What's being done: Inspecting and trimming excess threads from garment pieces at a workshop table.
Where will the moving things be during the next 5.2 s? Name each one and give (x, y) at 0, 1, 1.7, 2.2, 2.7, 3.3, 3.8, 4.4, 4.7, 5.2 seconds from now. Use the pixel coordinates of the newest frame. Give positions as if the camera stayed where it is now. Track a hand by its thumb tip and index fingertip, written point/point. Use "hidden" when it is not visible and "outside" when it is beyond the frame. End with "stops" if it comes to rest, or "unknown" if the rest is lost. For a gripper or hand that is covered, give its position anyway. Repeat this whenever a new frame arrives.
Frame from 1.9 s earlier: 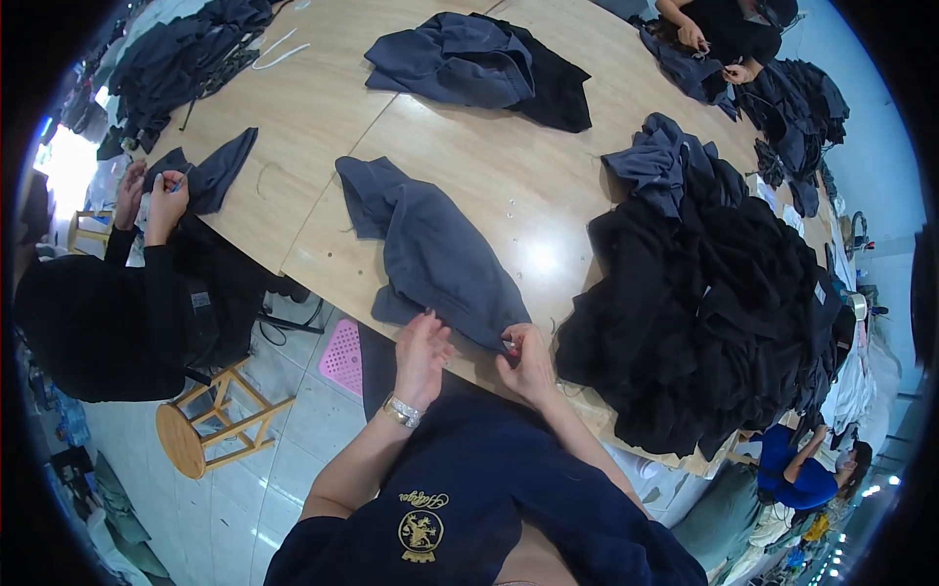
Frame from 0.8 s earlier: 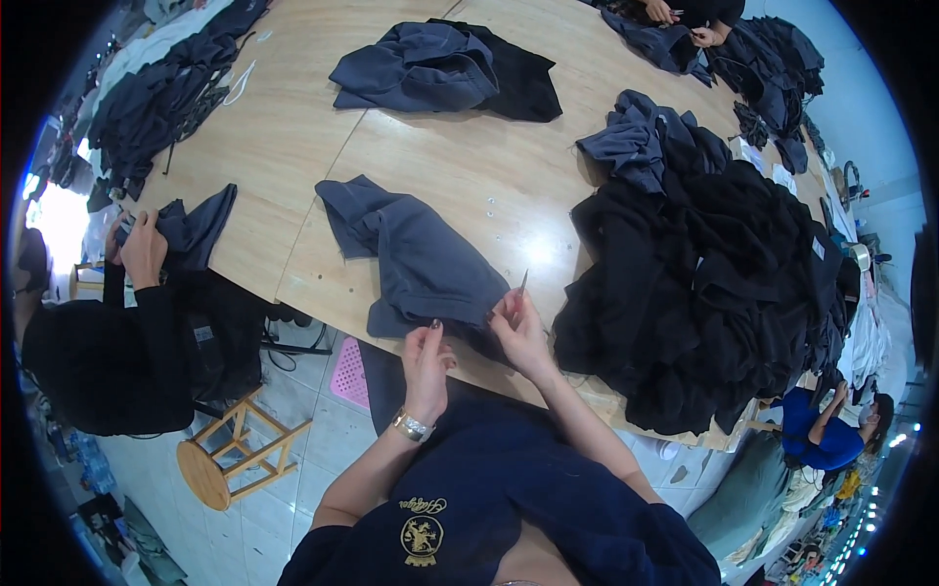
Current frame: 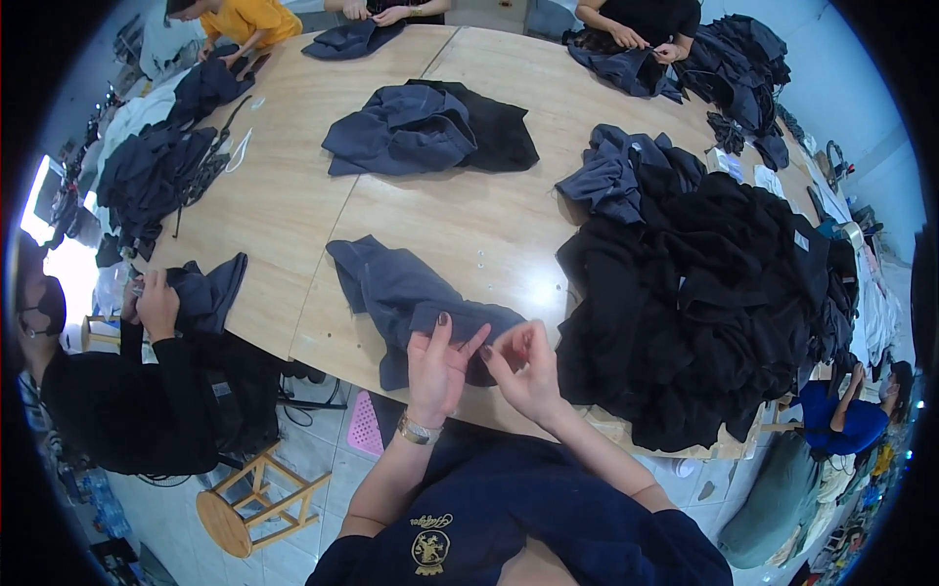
red-handled thread snips: hidden (491, 332) (502, 323) (475, 365) (503, 335) (493, 337) (495, 335) (520, 307) stops
left hand: (443, 318)/(451, 310) (441, 315)/(452, 308) (444, 318)/(458, 309) (453, 329)/(462, 329) (447, 322)/(456, 314) (448, 326)/(456, 324) (446, 327)/(458, 319) (452, 326)/(456, 306) (457, 327)/(459, 311) (464, 330)/(463, 319)
right hand: (485, 354)/(509, 346) (485, 343)/(504, 336) (495, 335)/(509, 333) (475, 368)/(482, 353) (496, 348)/(514, 344) (486, 351)/(505, 345) (488, 348)/(511, 344) (501, 320)/(514, 316) (498, 318)/(501, 318) (496, 323)/(493, 327)

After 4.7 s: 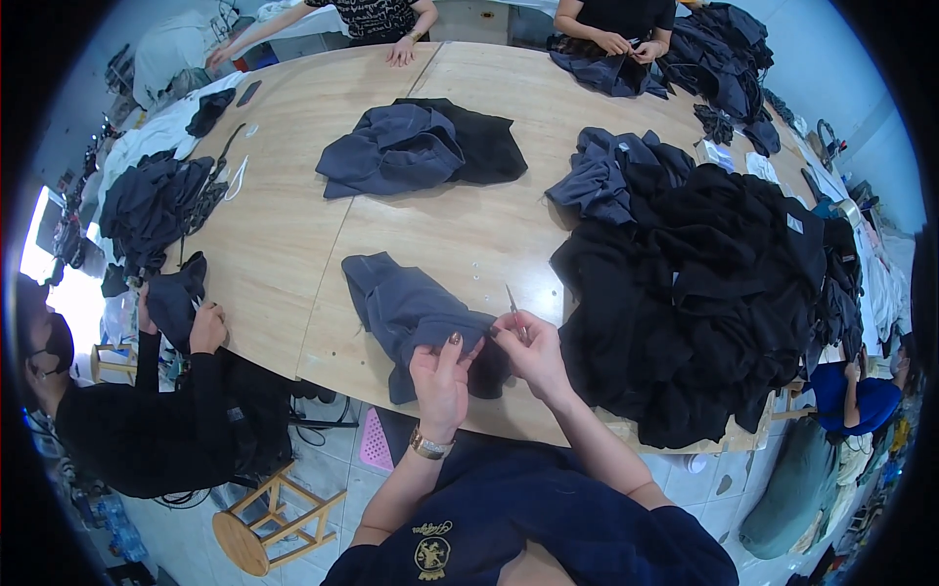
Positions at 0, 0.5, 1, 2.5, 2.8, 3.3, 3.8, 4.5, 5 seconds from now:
red-handled thread snips: (515, 312) (511, 316) (521, 316) (508, 341) (502, 339) (499, 341) (496, 339) (494, 361) (486, 372)
left hand: (453, 339)/(453, 323) (460, 342)/(458, 331) (483, 354)/(474, 343) (450, 337)/(461, 332) (453, 341)/(465, 334) (459, 346)/(461, 327) (466, 348)/(466, 330) (462, 351)/(472, 348) (472, 350)/(482, 344)
right hand: (493, 328)/(496, 328) (491, 333)/(489, 337) (499, 332)/(497, 332) (501, 351)/(517, 347) (497, 350)/(515, 348) (494, 354)/(513, 348) (492, 350)/(510, 345) (509, 356)/(491, 340) (505, 362)/(490, 338)

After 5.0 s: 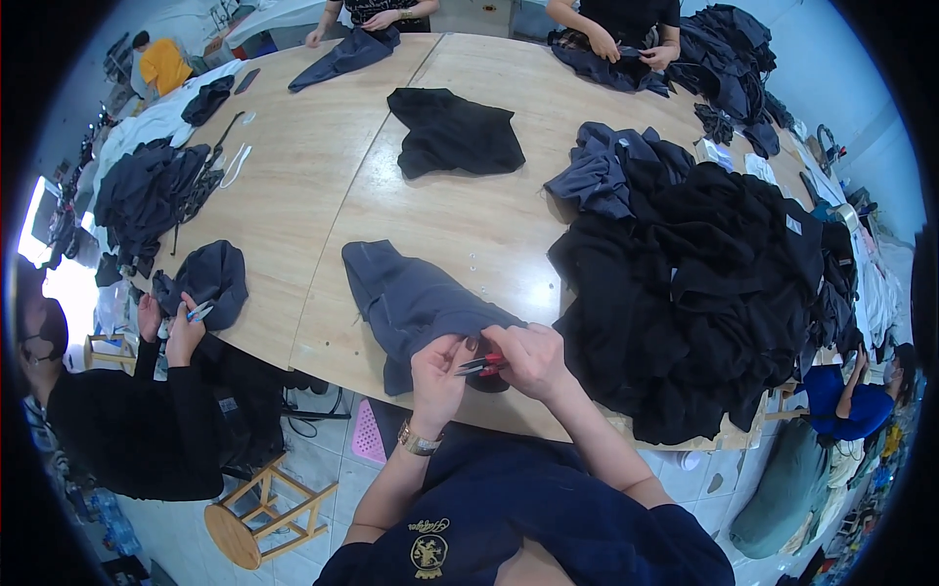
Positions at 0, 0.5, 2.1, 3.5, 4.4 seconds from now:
slate-gray garment piece: (420, 308) (420, 309) (455, 321) (452, 303) (453, 307)
red-handled thread snips: (483, 365) (521, 327) (536, 307) hidden (569, 309)
left hand: (469, 341)/(479, 336) (442, 329)/(456, 324) (434, 319)/(451, 309) (441, 319)/(450, 304) (429, 317)/(442, 302)
right hand: (502, 355)/(488, 330) (510, 332)/(517, 325) (507, 332)/(528, 324) (483, 389)/(500, 390) (536, 330)/(555, 322)

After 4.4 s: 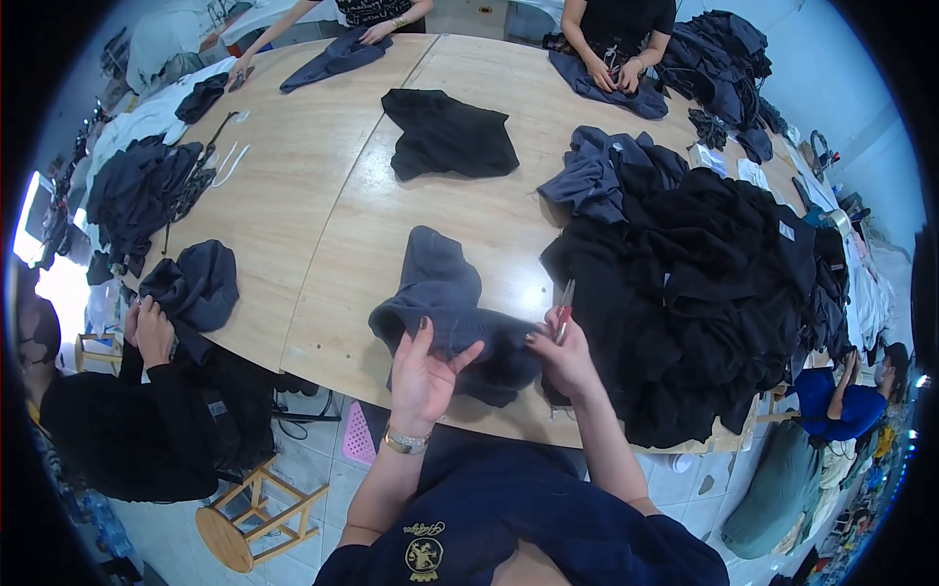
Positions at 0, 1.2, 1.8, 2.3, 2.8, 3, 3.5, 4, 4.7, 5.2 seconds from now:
red-handled thread snips: (563, 314) (507, 339) (502, 342) (500, 345) (501, 345) (501, 345) (498, 343) (501, 340) (473, 402) (505, 342)
left hand: (423, 321)/(436, 305) (432, 322)/(447, 313) (438, 325)/(451, 314) (443, 328)/(452, 314) (448, 331)/(454, 319) (446, 331)/(453, 317) (453, 335)/(454, 320) (455, 336)/(456, 321) (445, 328)/(448, 311) (440, 327)/(449, 313)
right hand: (530, 334)/(549, 326) (501, 352)/(519, 340) (494, 357)/(519, 347) (498, 361)/(519, 351) unknown

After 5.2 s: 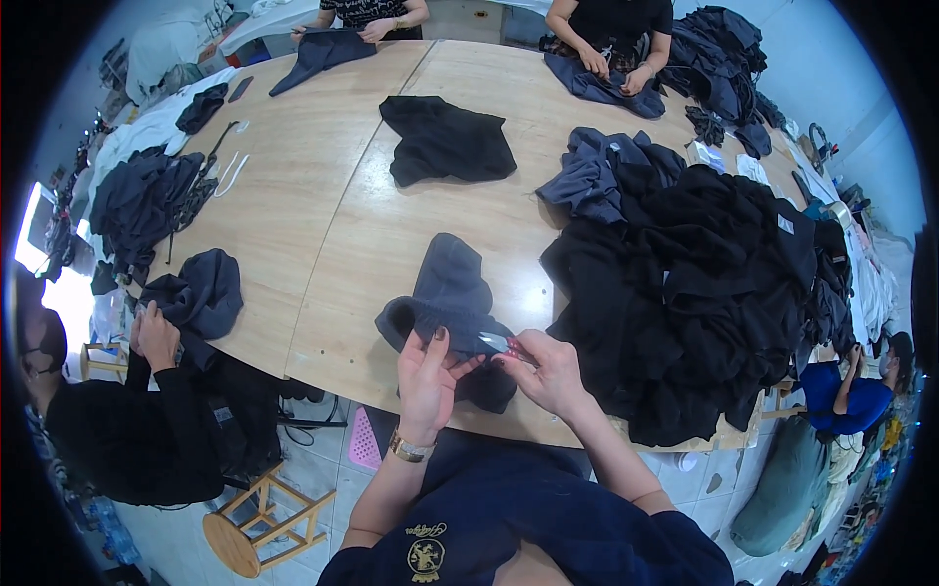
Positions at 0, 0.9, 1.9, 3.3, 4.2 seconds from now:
red-handled thread snips: (503, 344) (496, 347) (473, 407) (455, 443) (488, 349)
right hand: (499, 361)/(519, 353) (491, 365)/(513, 353) (477, 408)/(465, 390) (463, 442)/(463, 427) (488, 360)/(511, 355)

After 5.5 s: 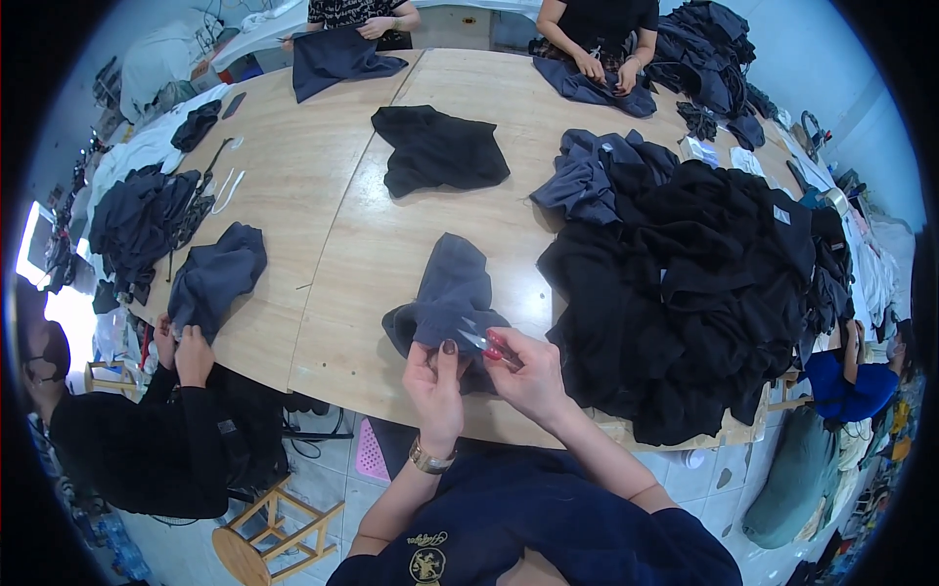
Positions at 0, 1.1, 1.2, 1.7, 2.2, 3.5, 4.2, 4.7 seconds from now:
red-handled thread snips: (484, 344) (499, 351) (499, 350) (497, 351) (502, 344) (506, 322) (507, 331) (498, 346)
left hand: (446, 344)/(444, 324) (433, 338)/(444, 318) (435, 339)/(444, 318) (433, 338)/(442, 317) (436, 337)/(445, 317) (440, 342)/(445, 320) (463, 351)/(448, 326) (455, 348)/(443, 318)
right hand: (487, 357)/(491, 337) (494, 365)/(515, 360) (492, 365)/(513, 360) (493, 367)/(514, 360) (494, 361)/(515, 356) (483, 341)/(492, 337) (491, 346)/(490, 333) (491, 359)/(510, 352)

